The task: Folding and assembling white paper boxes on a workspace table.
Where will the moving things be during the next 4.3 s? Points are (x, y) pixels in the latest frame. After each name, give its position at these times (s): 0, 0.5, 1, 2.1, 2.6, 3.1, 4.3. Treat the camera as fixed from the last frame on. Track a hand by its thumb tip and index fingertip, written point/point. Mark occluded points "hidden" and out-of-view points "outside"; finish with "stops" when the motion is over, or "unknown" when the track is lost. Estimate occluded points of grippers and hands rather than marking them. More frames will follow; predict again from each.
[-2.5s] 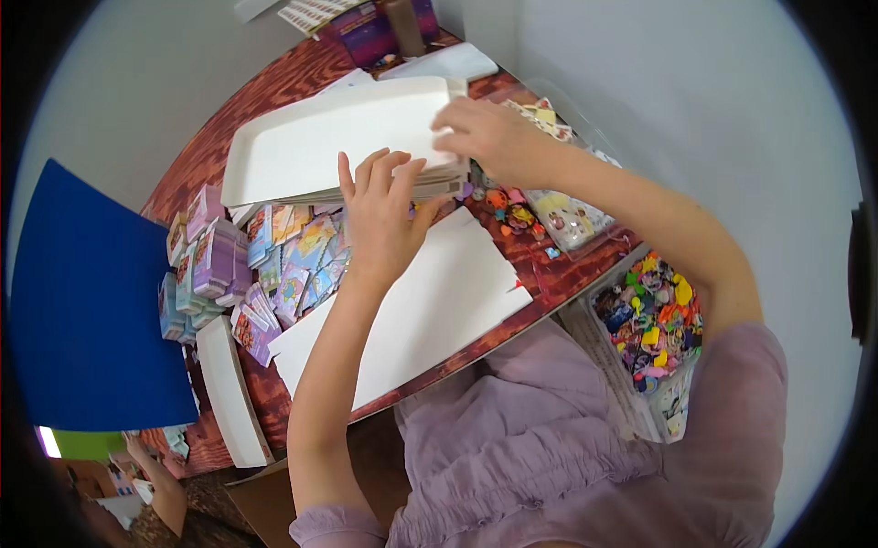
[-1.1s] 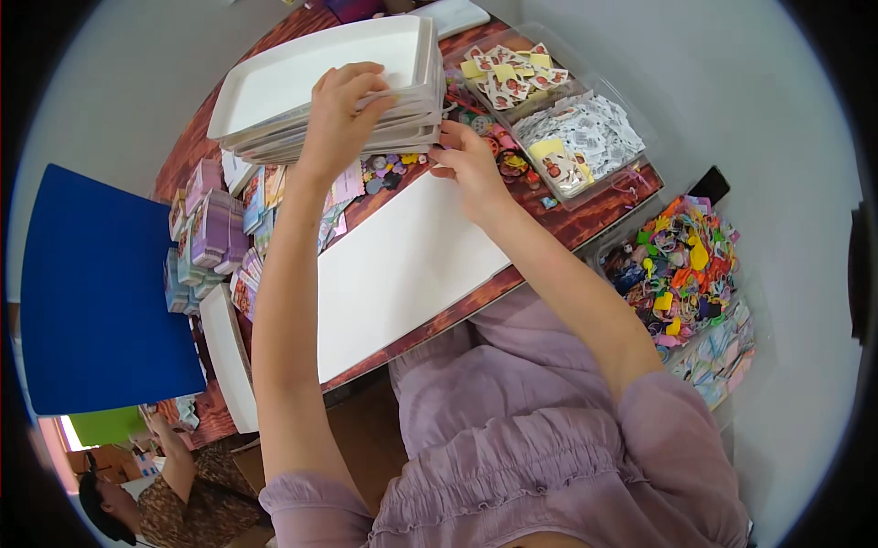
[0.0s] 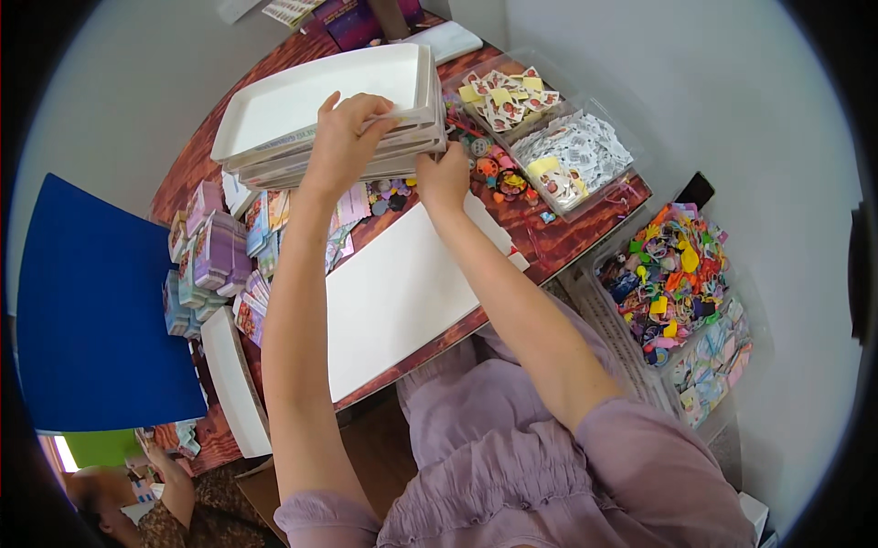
stack of folded white paper trays: (327, 115) (334, 114) (330, 117) (334, 122) (330, 125) (324, 100) (264, 108)
left hand: (391, 118)/(386, 117) (382, 136)/(371, 131) (405, 156)/(397, 148) (353, 196)/(353, 194) (325, 168)/(356, 176) (309, 163)/(350, 142) (299, 112)/(327, 112)
right hand: (422, 152)/(439, 149) (438, 170)/(458, 128) (441, 171)/(445, 127) (470, 131)/(470, 102) (408, 86)/(427, 45) (425, 61)/(431, 27) (302, 39)/(311, 37)

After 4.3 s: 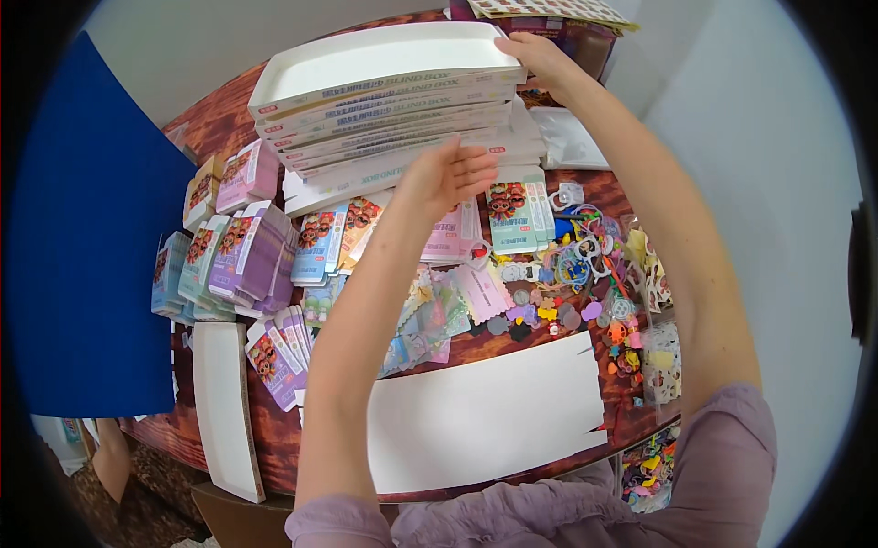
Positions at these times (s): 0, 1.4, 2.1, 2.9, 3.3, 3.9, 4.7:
stack of folded white paper trays: (387, 96) (387, 143) stops

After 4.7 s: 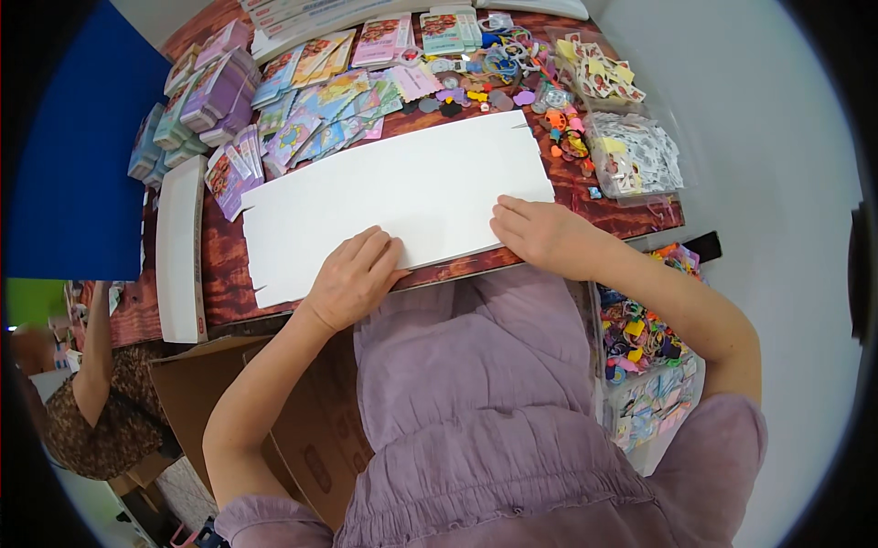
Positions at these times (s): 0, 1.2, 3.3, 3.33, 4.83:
white paper box blank: (398, 203) (389, 201) (383, 196) (382, 195) (382, 183)
left hand: (399, 272)/(396, 245) (391, 266)/(395, 248) (306, 238)/(297, 196) (302, 236)/(292, 194) (393, 290)/(388, 266)
right hand: (519, 244)/(507, 225) (520, 242)/(503, 222) (369, 224)/(351, 205) (369, 223)/(351, 205) (429, 251)/(436, 231)

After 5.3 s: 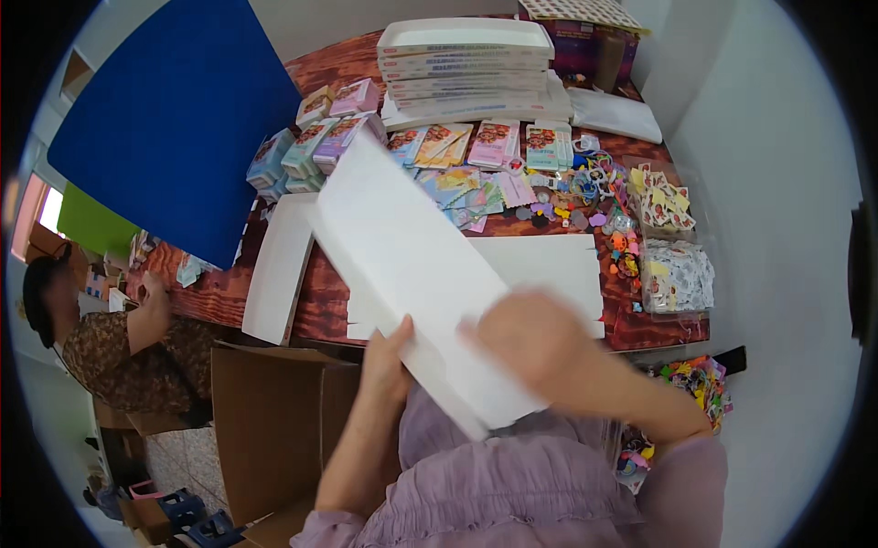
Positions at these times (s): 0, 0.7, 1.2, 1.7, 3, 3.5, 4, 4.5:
white paper box blank: (423, 285) (506, 268) (487, 288) (482, 287) (482, 285) (484, 285) (479, 277) (487, 278)
left hand: (409, 315)/(409, 301) (481, 230)/(482, 199) (472, 336)/(477, 327) (475, 324)/(469, 320) (439, 325)/(451, 290) (468, 308)/(477, 280) (493, 297)/(495, 267) (443, 252)/(450, 234)
right hand: (493, 355)/(476, 333) (546, 303)/(544, 295) (523, 327)/(523, 321) (507, 333)/(515, 324) (534, 297)/(521, 278) (532, 298)/(521, 279) (499, 301)/(498, 276) (489, 330)/(480, 318)

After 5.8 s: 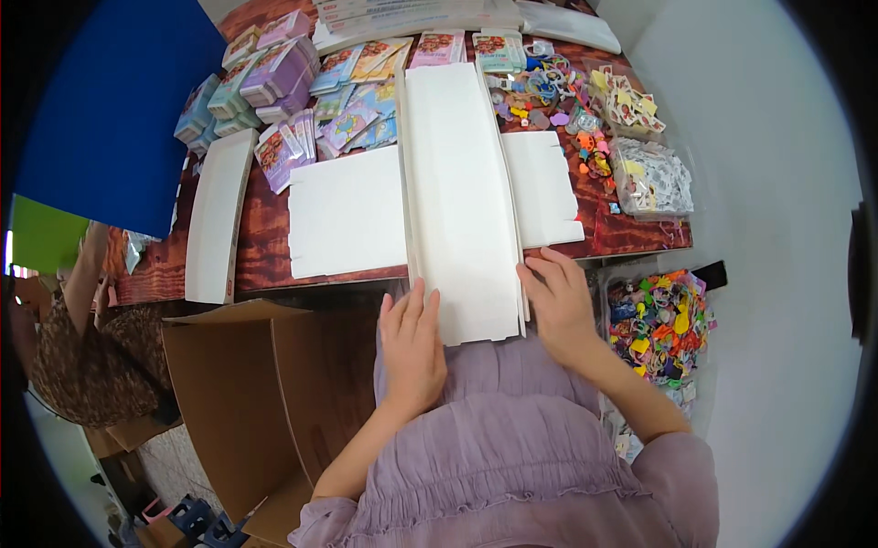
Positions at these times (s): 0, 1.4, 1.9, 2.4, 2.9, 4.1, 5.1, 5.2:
white paper box blank: (460, 199) (465, 209) (460, 201) (463, 181) (471, 177) stops
left hand: (437, 331)/(432, 290) (414, 350)/(423, 339) (420, 305)/(423, 300) (443, 296)/(448, 291) (453, 294)/(459, 285) (462, 297)/(455, 271) (457, 300)/(468, 287) (463, 300)/(469, 292)
right hand: (532, 298)/(529, 264) (548, 344)/(547, 336) (536, 315)/(525, 305) (522, 286)/(513, 278) (530, 303)/(523, 288) (520, 271)/(524, 268) (525, 290)/(518, 279) (526, 286)/(520, 281)

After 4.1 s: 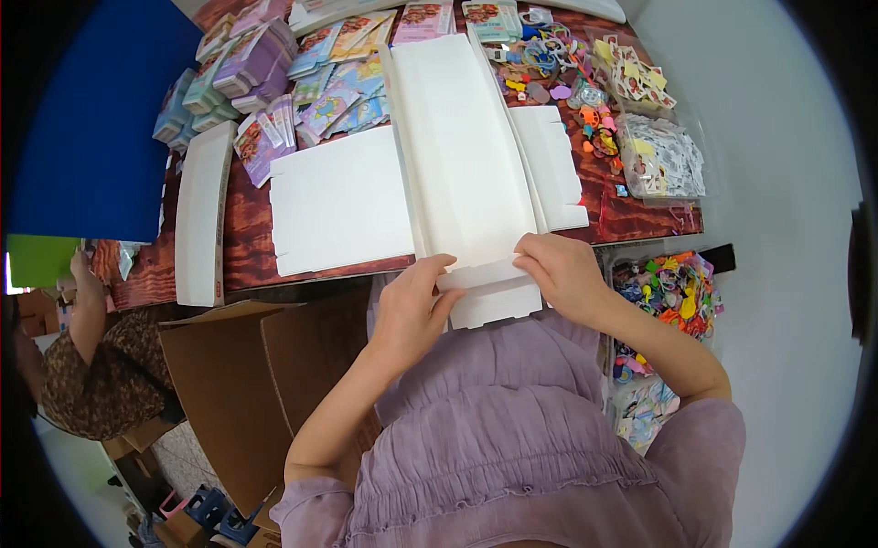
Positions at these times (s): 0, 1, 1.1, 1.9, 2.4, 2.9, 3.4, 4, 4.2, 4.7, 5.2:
white paper box blank: (460, 158) (466, 158) (466, 158) (470, 159) (469, 160) (395, 151) (438, 144) (426, 137) (439, 135) stops
left hand: (456, 288)/(448, 260) (451, 291)/(462, 277) (457, 290)/(463, 282) (460, 282)/(460, 280) (460, 302)/(467, 269) (427, 261)/(440, 254) (424, 255)/(430, 243) (416, 247)/(423, 244) (415, 243)/(420, 235) (421, 244)/(426, 248) (414, 241)/(419, 239)
right hand: (518, 260)/(523, 255) (524, 279)/(517, 267) (526, 275)/(519, 269) (538, 265)/(526, 269) (529, 278)/(521, 277) (484, 292)/(472, 283) (476, 293)/(463, 288) (485, 279)/(472, 274) (514, 267)/(508, 257) (505, 257)/(496, 253) (527, 279)/(507, 262)

